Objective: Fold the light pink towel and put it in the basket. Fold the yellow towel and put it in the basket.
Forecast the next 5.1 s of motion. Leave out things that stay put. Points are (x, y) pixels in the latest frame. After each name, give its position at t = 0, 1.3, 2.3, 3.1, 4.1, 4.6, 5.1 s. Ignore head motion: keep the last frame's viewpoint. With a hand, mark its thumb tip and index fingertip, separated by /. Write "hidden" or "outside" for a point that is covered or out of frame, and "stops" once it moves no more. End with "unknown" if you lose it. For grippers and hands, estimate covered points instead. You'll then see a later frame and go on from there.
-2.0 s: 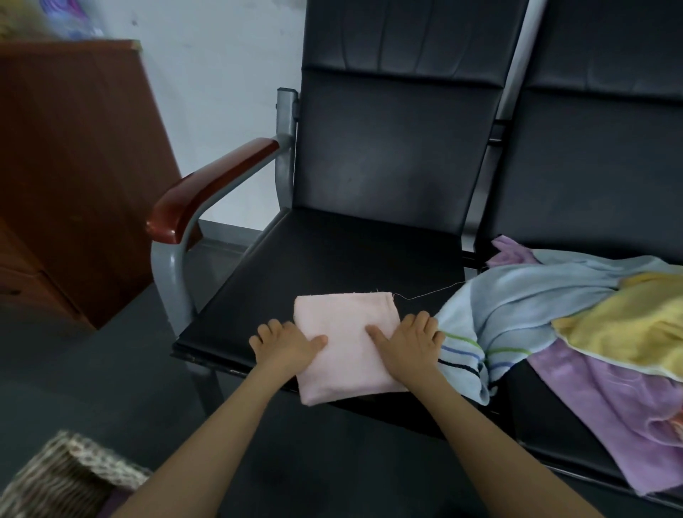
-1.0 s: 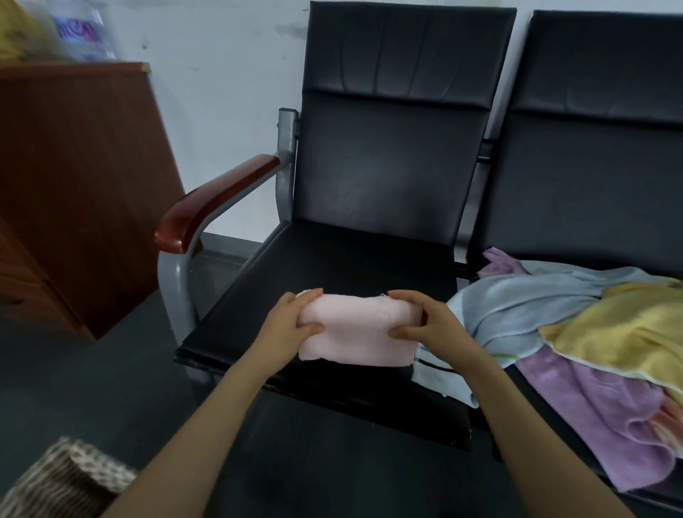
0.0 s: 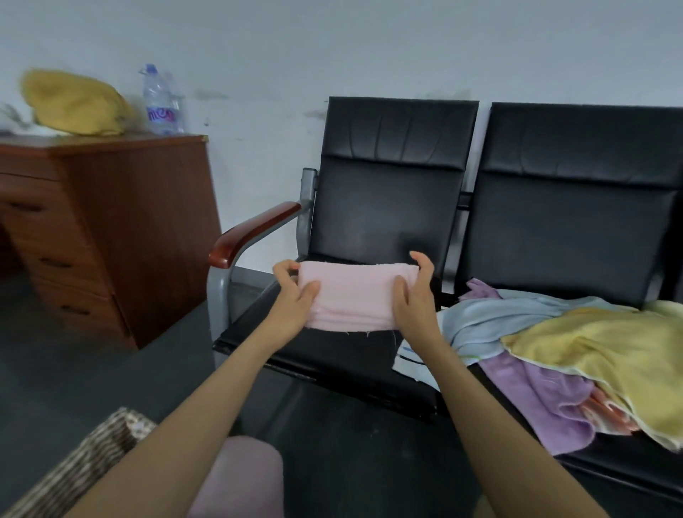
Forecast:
light pink towel: (355, 296) outside outside hidden hidden hidden hidden
yellow towel: (598, 358) (598, 358) (598, 358) (598, 358) (636, 366) (557, 348) (461, 326)
left hand: (313, 279)/(301, 266) outside outside (356, 327)/(357, 315) (511, 357)/(503, 348) (509, 308)/(512, 307) (432, 281)/(439, 292)
right hand: (401, 280)/(409, 254) outside outside (423, 341)/(425, 325) (580, 325)/(575, 330) (573, 392)/(573, 374) (520, 284)/(508, 287)

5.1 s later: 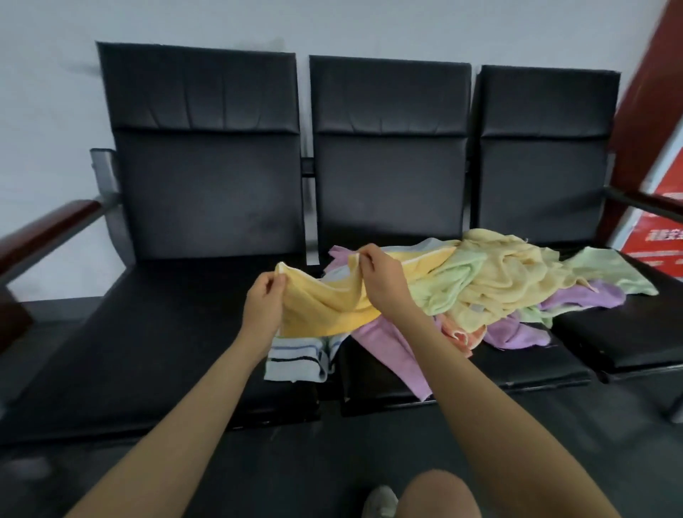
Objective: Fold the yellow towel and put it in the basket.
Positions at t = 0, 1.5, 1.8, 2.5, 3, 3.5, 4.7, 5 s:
yellow towel: (331, 299) (244, 368) (229, 346) (233, 354) (247, 369) (250, 370) (243, 367) (242, 361)
left hand: (279, 272)/(290, 282) (194, 337)/(199, 350) (165, 325)/(148, 322) (187, 370)/(183, 376) (167, 361)/(175, 364) (212, 308)/(213, 299) (151, 316)/(147, 322) (167, 288)/(137, 283)
right hand: (366, 253)/(356, 258) (286, 285)/(285, 285) (217, 250)/(206, 216) (256, 303)/(253, 308) (248, 327)/(251, 328) (276, 311)/(287, 289) (282, 282)/(285, 285) (268, 266)/(284, 246)

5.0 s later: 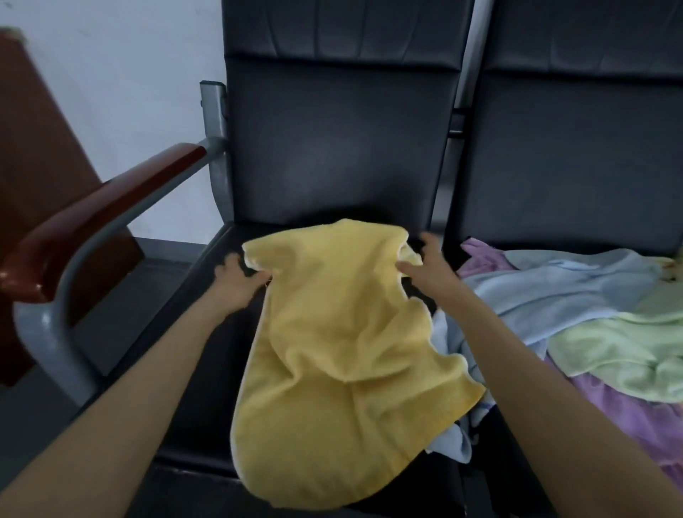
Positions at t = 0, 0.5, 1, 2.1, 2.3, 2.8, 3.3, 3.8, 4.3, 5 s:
yellow towel: (336, 363) (330, 367) (310, 299) (315, 300) (309, 295) hidden (352, 464) (351, 367) (350, 376) (355, 411)
left hand: (270, 271)/(236, 256) (251, 322)/(246, 332) (279, 353)/(272, 327) (209, 328)/(217, 323) (143, 230)/(168, 226) unknown
right hand: (396, 262)/(418, 236) (402, 299)/(402, 298) (380, 340)/(376, 313) (421, 299)/(409, 278) (486, 211)/(466, 203) unknown

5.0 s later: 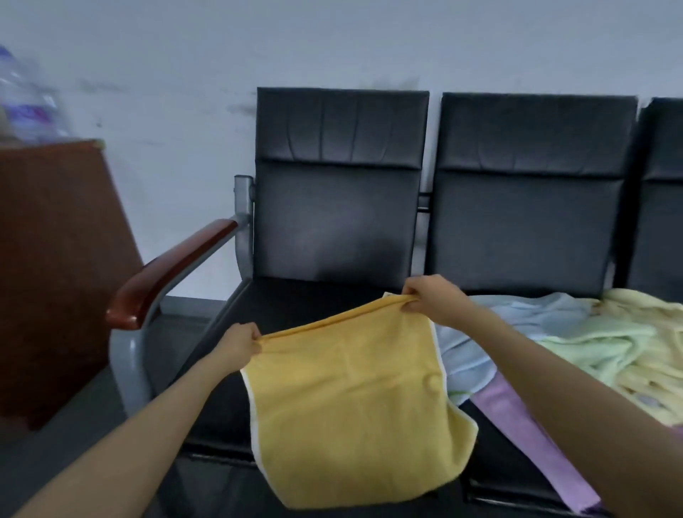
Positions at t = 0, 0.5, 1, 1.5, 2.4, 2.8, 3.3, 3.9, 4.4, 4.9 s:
yellow towel: (354, 404) (383, 434) (380, 403) (345, 290) (346, 377) (342, 384) (343, 385) (315, 406) (313, 405) (338, 400)
left hand: (255, 345)/(257, 346) (239, 288)/(232, 279) (259, 264)/(257, 265) (245, 273)/(245, 275) (274, 327)/(270, 332) (279, 345)/(265, 335) (323, 373)/(312, 351) (269, 393)/(272, 374) (246, 389)/(226, 402) (315, 349)/(330, 333)
right hand: (402, 306)/(407, 303) (515, 288)/(551, 269) (510, 258)/(518, 278) (440, 277)/(449, 278) (426, 324)/(428, 328) (421, 348)/(421, 340) (360, 372)/(367, 350) (353, 400)/(354, 376) (352, 402)/(354, 377) (344, 405)/(347, 381)

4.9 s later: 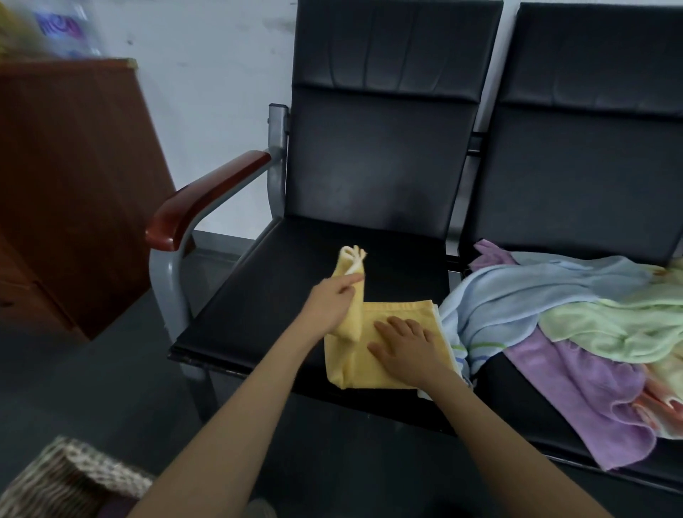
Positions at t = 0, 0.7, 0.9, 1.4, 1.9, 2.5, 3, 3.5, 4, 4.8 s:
yellow towel: (368, 336) (392, 338) (405, 343) (401, 342) (390, 343) (349, 334) (351, 324) (382, 321) (396, 308) (421, 299)
left hand: (348, 284)/(364, 271) (441, 330)/(437, 307) (388, 303)/(390, 293) (387, 331)/(371, 309) (379, 328)/(352, 305) (331, 320)/(307, 304) (323, 318)/(306, 297) (356, 333)/(361, 288) (365, 315)/(365, 281) (364, 283)/(378, 288)
right hand: (372, 343)/(376, 321) (443, 334)/(433, 345) (447, 312)/(441, 334) (442, 339)/(446, 322) (396, 326)/(400, 304) (364, 327)/(374, 309) (372, 308)/(389, 312) (408, 340)/(407, 298) (423, 318)/(429, 299) (466, 275)/(474, 244)

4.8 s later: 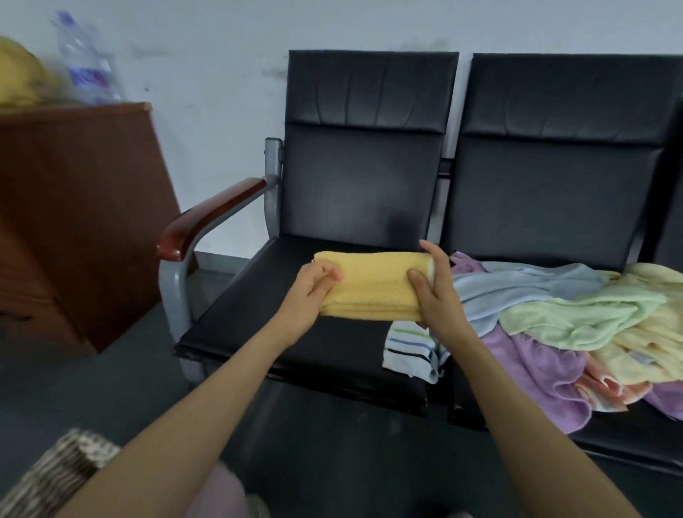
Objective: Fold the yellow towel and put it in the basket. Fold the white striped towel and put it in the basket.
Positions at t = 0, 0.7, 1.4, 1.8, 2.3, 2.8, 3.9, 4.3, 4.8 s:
yellow towel: (374, 285) (131, 391) outside (120, 508) (115, 515) outside hidden hidden hidden
white striped towel: (496, 294) (496, 294) (496, 294) (496, 294) (496, 294) (496, 294) (444, 305) (445, 310) (419, 301)
left hand: (333, 277)/(343, 280) (111, 412)/(124, 377) outside (110, 503)/(107, 475) outside (119, 444)/(127, 430) (479, 317)/(470, 307) (472, 275)/(470, 280) (415, 233)/(415, 240)
right hand: (413, 269)/(418, 243) (176, 376)/(165, 352) outside/(123, 498) outside outside (136, 417)/(140, 395) (539, 310)/(544, 296) (530, 302)/(537, 274) (517, 219)/(505, 222)

